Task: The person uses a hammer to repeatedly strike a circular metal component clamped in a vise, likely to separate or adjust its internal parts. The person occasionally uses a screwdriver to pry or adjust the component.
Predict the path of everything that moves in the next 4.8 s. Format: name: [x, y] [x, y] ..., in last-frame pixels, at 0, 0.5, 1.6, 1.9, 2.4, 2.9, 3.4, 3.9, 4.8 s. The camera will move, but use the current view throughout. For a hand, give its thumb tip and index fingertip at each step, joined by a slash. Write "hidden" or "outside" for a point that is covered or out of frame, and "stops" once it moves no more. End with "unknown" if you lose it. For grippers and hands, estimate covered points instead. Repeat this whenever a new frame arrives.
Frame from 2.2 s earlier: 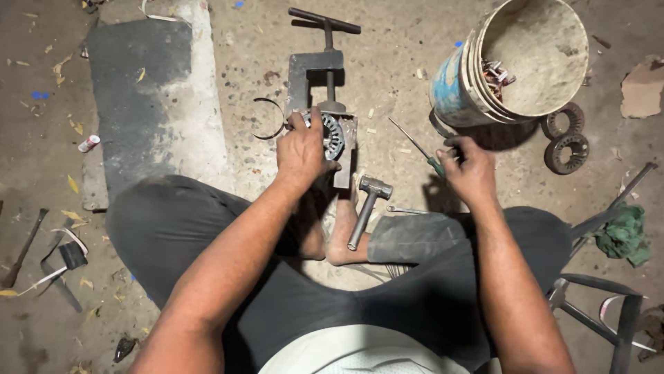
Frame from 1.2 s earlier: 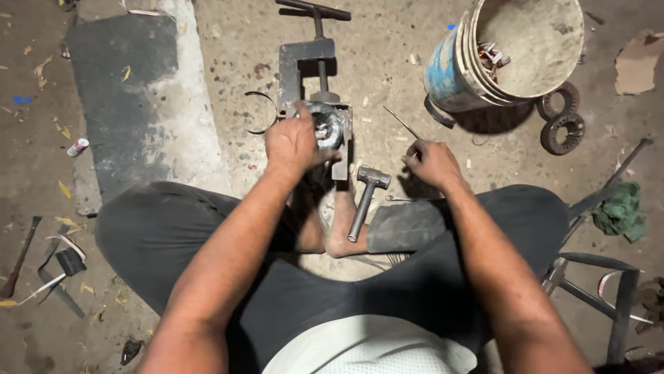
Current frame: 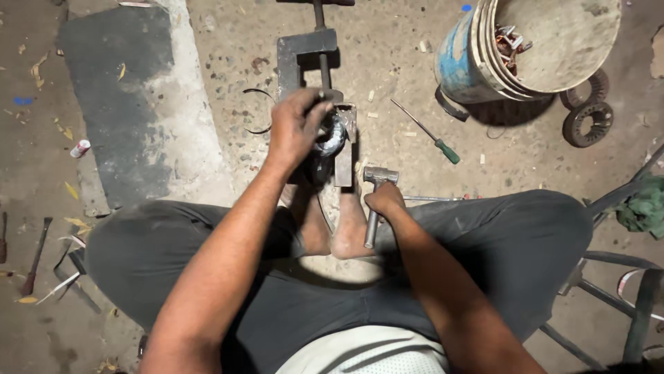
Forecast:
steel hammer: [377, 198] [375, 200] [390, 186] [425, 127] [402, 119] [399, 153] [411, 129] [403, 131] [388, 191]
thin metal punch: [322, 98] [329, 108] [337, 113] [338, 109] [344, 112] [347, 119] [345, 120] [344, 120] [347, 126]
left hand: [328, 107]/[325, 94] [333, 116]/[324, 107] [341, 122]/[334, 111] [343, 118]/[333, 113] [346, 122]/[339, 111] [347, 127]/[343, 114] [346, 127]/[343, 116] [343, 128]/[341, 117] [339, 140]/[331, 98]
right hand: [372, 199]/[376, 202] [369, 198]/[374, 200] [380, 172]/[382, 173] [409, 124]/[409, 131] [384, 115]/[384, 125] [383, 146]/[384, 160] [394, 122]/[393, 139] [377, 128]/[378, 143] [379, 182]/[387, 186]

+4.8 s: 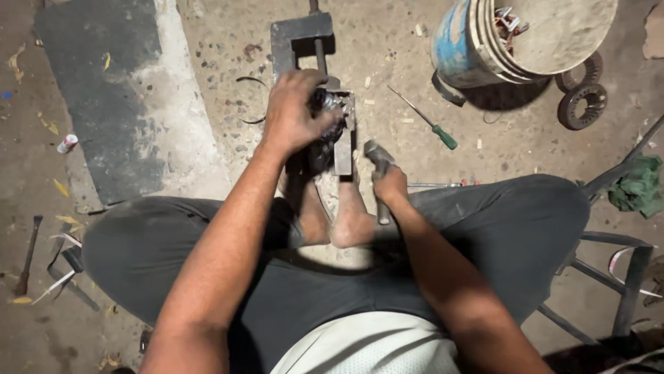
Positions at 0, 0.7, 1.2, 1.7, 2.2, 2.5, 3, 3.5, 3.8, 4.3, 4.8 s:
steel hammer: [381, 175] [360, 176] [360, 176] [360, 176] [360, 176] [360, 176] [360, 176] [368, 175] [367, 176] [384, 155] [418, 177]
round slotted motor stator: [323, 116] [308, 110] [305, 113] [302, 107] [315, 108] [328, 108] stops
thin metal punch: [339, 107] [340, 97] [334, 90] [334, 84] [336, 65] [338, 46] [342, 63] [327, 85] [324, 82] [326, 78] [338, 92]
left hand: [331, 122]/[321, 78] [332, 141]/[318, 81] [330, 139]/[319, 78] [331, 132]/[315, 74] [339, 133]/[323, 71] [367, 95]/[360, 70] [338, 82]/[337, 60] [335, 93]/[332, 82] [338, 94]/[334, 85] [340, 88]/[331, 83] [346, 99]/[332, 98]
right hand: [371, 166]/[379, 169] [331, 98]/[347, 108] [332, 96]/[345, 102] [339, 81]/[348, 86] [489, 36]/[460, 79] outside/[418, 49] [409, 38]/[385, 55] [354, 172]/[379, 169] [353, 173]/[373, 169] [379, 150]/[377, 156] [405, 174]/[402, 175]

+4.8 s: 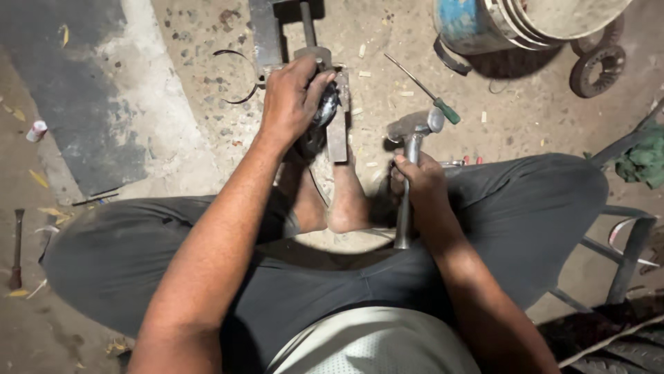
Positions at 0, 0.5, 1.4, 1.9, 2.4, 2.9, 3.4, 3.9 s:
steel hammer: [411, 161] [439, 113] [388, 117] [391, 111] [406, 146] [407, 139] [387, 119] [390, 131]
thin metal punch: [321, 65] [335, 81] [338, 89] [340, 92] [330, 80] [333, 78] [341, 93] [343, 97]
left hand: [331, 73]/[315, 72] [339, 92]/[334, 73] [340, 96]/[335, 80] [340, 103]/[335, 92] [336, 84]/[322, 75] [338, 87]/[326, 77] [344, 101]/[341, 85] [341, 106]/[341, 91]
right hand: [399, 156]/[396, 156] [413, 126]/[410, 114] [372, 124]/[376, 123] [370, 116]/[370, 130] [391, 141]/[389, 142] [390, 139]/[389, 138] [368, 128]/[373, 124] [368, 137]/[372, 136]

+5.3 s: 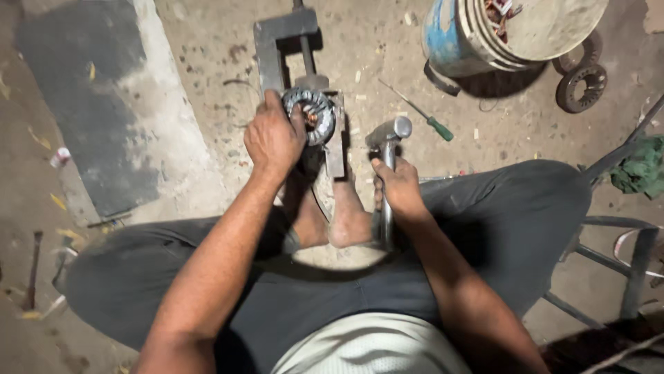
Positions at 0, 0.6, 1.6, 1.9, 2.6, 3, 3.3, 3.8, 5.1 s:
steel hammer: [389, 164] [385, 164] [361, 142] [368, 130] [387, 155] [409, 176] [407, 173] [404, 172] [367, 128]
round slotted motor stator: [309, 116] [307, 115] [291, 107] [288, 102] [285, 115] [283, 124] stops
thin metal punch: hidden [308, 79] [282, 82] [273, 75] [273, 76] [309, 81] [309, 81] [319, 84] [332, 99]
left hand: [297, 107]/[276, 102] [308, 86]/[309, 74] [283, 81]/[282, 80] [275, 74]/[271, 72] [279, 78]/[278, 77] [320, 87]/[318, 75] [321, 88]/[319, 82] [330, 96]/[325, 87] [332, 110]/[330, 96]
right hand: [374, 162]/[377, 170] [370, 163]/[375, 175] [350, 145]/[349, 146] [346, 129]/[347, 138] [376, 151]/[368, 158] [399, 171]/[397, 178] [394, 172]/[395, 179] [390, 170]/[391, 179] [352, 130]/[367, 132]

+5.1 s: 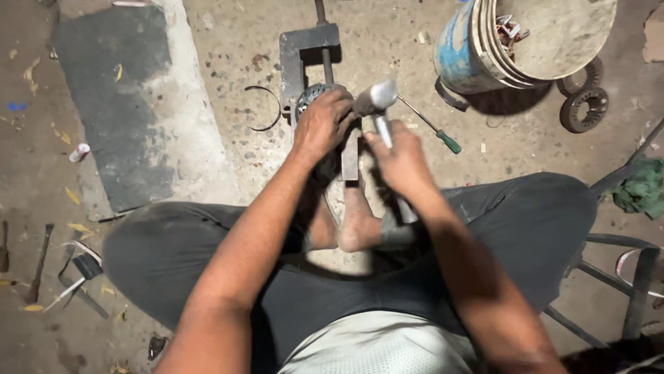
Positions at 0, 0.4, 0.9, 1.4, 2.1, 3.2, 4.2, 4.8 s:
steel hammer: [385, 133] [396, 141] [413, 181] [411, 173] [406, 132] [417, 150] [411, 157] [408, 158]
round slotted motor stator: [320, 108] [320, 108] [320, 108] [320, 108] [320, 108] [334, 107] [331, 120] [331, 120]
thin metal punch: [352, 107] [351, 107] [327, 93] [347, 101] [351, 108] hidden [325, 94] [331, 94]
left hand: [351, 117]/[350, 104] [353, 112]/[350, 103] [337, 100]/[328, 92] [348, 112]/[348, 98] [347, 118]/[348, 104] [327, 141]/[323, 85] [340, 106]/[337, 98] [343, 105]/[339, 99]
right hand: [372, 133]/[384, 137] [384, 139]/[385, 146] [402, 177]/[403, 188] [399, 168]/[401, 179] [388, 137]/[390, 140] [407, 148]/[407, 157] [401, 154]/[401, 164] [397, 155]/[396, 161]

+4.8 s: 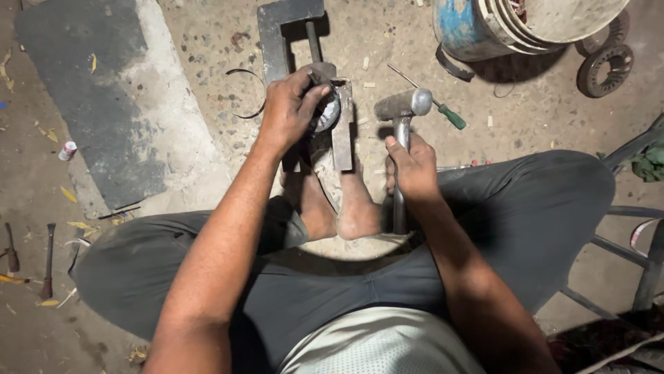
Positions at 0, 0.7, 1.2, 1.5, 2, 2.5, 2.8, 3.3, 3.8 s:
steel hammer: [402, 141] [385, 114] [392, 112] [403, 127] [412, 118] [414, 92] [379, 103] [378, 109] [410, 149]
thin metal punch: [311, 76] [331, 88] [331, 84] [308, 63] [331, 85] [336, 87] [335, 89] [336, 88] [318, 70]
left hand: [326, 87]/[321, 80] [332, 96]/[324, 87] [337, 98]/[333, 82] [328, 79]/[320, 71] [339, 100]/[330, 86] [338, 99]/[333, 87] [338, 98]/[334, 85] [335, 100]/[335, 88] [333, 81]/[323, 74]
right hand: [389, 139]/[388, 146] [364, 120]/[375, 123] [377, 119]/[384, 131] [390, 132]/[390, 144] [396, 126]/[397, 131] [392, 107]/[392, 109] [366, 100]/[372, 106] [363, 120]/[373, 112] [397, 149]/[395, 160]

